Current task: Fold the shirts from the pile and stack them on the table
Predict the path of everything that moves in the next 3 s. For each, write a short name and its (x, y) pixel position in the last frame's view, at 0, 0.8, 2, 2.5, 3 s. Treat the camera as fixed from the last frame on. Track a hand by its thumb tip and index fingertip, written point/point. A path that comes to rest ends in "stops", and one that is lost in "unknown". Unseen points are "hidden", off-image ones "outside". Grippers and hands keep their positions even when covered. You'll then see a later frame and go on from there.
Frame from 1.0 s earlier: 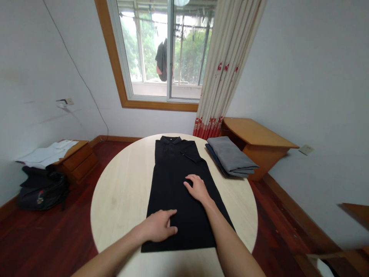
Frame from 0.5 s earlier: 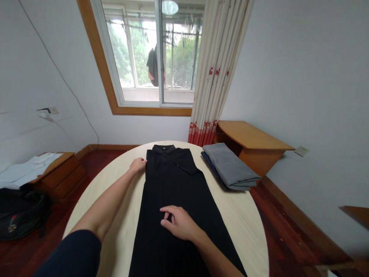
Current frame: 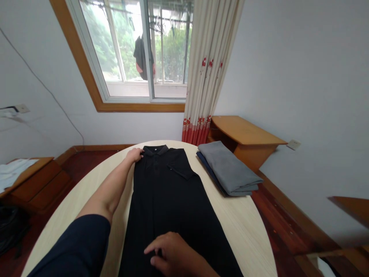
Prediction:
black polo shirt: (167, 205) (166, 210) (166, 210) (163, 209) (149, 216)
left hand: (143, 156)/(144, 153) (154, 168)/(151, 161) (149, 216)/(150, 198) (148, 268)/(150, 268) (171, 264)/(180, 228)
right hand: (151, 267)/(142, 255) (155, 264)/(150, 259) (178, 215)/(177, 206) (202, 209)/(204, 199) (183, 241)/(179, 228)

